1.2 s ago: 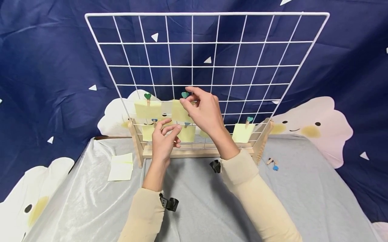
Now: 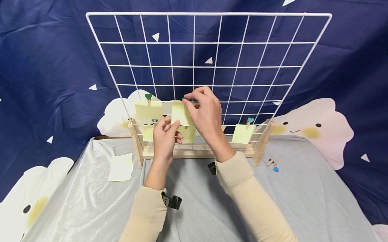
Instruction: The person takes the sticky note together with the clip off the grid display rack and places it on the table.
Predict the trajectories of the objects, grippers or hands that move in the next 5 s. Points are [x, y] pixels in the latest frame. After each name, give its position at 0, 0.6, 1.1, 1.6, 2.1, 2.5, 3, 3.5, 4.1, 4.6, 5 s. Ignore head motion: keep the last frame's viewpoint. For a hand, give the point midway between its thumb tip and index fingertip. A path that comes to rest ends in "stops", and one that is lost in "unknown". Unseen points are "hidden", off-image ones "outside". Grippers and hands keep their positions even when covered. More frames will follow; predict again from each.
yellow sticky note: [181, 114] [181, 113] [182, 114] [183, 118] [179, 123] [175, 126] [169, 128] [165, 132] [159, 137] [154, 150] [146, 153]
wooden clip with teal heart: [184, 100] [184, 101] [186, 101] [191, 98] [197, 103] [204, 108] [211, 113] [222, 120] [235, 127] [245, 131] [252, 136]
left hand: [183, 119] [182, 119] [181, 120] [180, 124] [175, 129] [172, 133] [165, 135] [161, 139] [155, 145] [146, 150] [138, 154]
right hand: [189, 98] [189, 99] [191, 98] [198, 95] [206, 99] [213, 104] [221, 109] [233, 116] [245, 124] [254, 129] [261, 134]

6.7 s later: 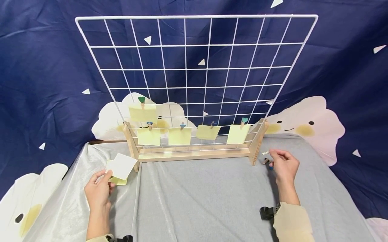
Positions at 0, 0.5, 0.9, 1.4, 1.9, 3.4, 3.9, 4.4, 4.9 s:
yellow sticky note: [122, 166] [119, 170] [119, 171] [119, 172] [117, 176] [122, 178] stops
wooden clip with teal heart: [266, 153] [264, 157] [264, 160] [262, 162] [262, 163] [259, 161] stops
left hand: [115, 170] [114, 174] [114, 175] [114, 178] [111, 182] [110, 176] [116, 170] [123, 165] [130, 159]
right hand: [275, 150] [273, 153] [273, 156] [269, 159] [269, 159] [264, 150] [256, 146] [247, 143] [233, 137]

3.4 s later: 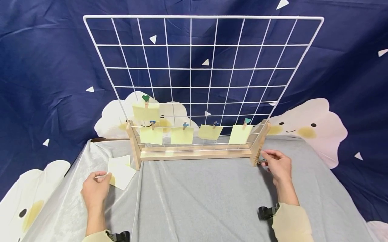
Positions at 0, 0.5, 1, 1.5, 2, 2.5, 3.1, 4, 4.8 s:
left hand: [112, 173] [118, 168] [126, 163] [132, 157] [137, 154] [140, 148] [142, 139] [144, 129] [144, 124]
right hand: [266, 151] [258, 146] [249, 143] [235, 138] [223, 134] [207, 129] [190, 122] [174, 111] [160, 103]

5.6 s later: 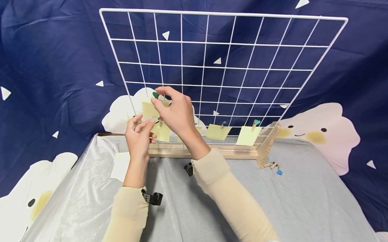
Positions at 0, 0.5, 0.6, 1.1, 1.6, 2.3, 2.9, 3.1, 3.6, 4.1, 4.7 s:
wooden clip with green heart: [156, 96] [156, 96] [157, 96] [155, 97] hidden hidden hidden [158, 99] [163, 97] [172, 100] [183, 107]
left hand: [153, 117] [154, 117] [153, 118] [152, 118] [151, 117] [150, 117] [150, 118] [149, 118] [145, 120] [144, 123] [146, 127]
right hand: [159, 94] [156, 95] [155, 95] [156, 98] [159, 100] [161, 98] [162, 96] [164, 96] [171, 95] [182, 98] [193, 105]

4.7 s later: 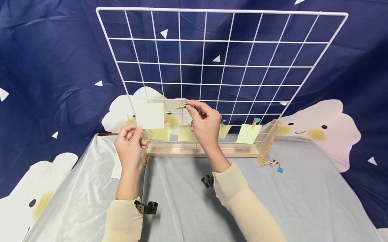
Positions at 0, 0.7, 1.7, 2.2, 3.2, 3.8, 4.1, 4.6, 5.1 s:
yellow sticky note: [150, 116] [150, 120] [148, 131] [148, 138] [148, 152] [154, 158] [155, 159] [155, 162] [154, 166]
wooden clip with green heart: [182, 106] [194, 112] [216, 123] [222, 127] [243, 142] [254, 146] [260, 149] [267, 150] [273, 154]
left hand: [145, 127] [144, 130] [142, 139] [142, 146] [143, 159] [149, 165] [150, 166] stops
right hand: [191, 104] [203, 111] [226, 121] [232, 126] [254, 141] [265, 145] [269, 147] [276, 150] [284, 153]

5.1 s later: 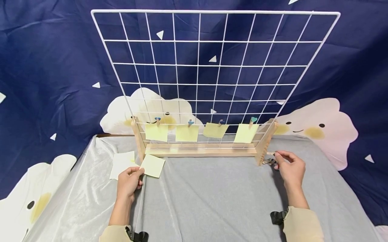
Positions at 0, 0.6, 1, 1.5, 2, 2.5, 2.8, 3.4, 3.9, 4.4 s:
wooden clip with green heart: [271, 153] [271, 159] [270, 160] hidden hidden hidden hidden [272, 162] stops
left hand: [148, 169] [148, 171] [148, 171] [148, 172] [148, 169] [150, 164] [151, 162] [154, 158] [155, 155] [155, 153]
right hand: [281, 152] [279, 158] [278, 157] [273, 158] [268, 158] [255, 154] [247, 151] [220, 145] [204, 143] [194, 140]

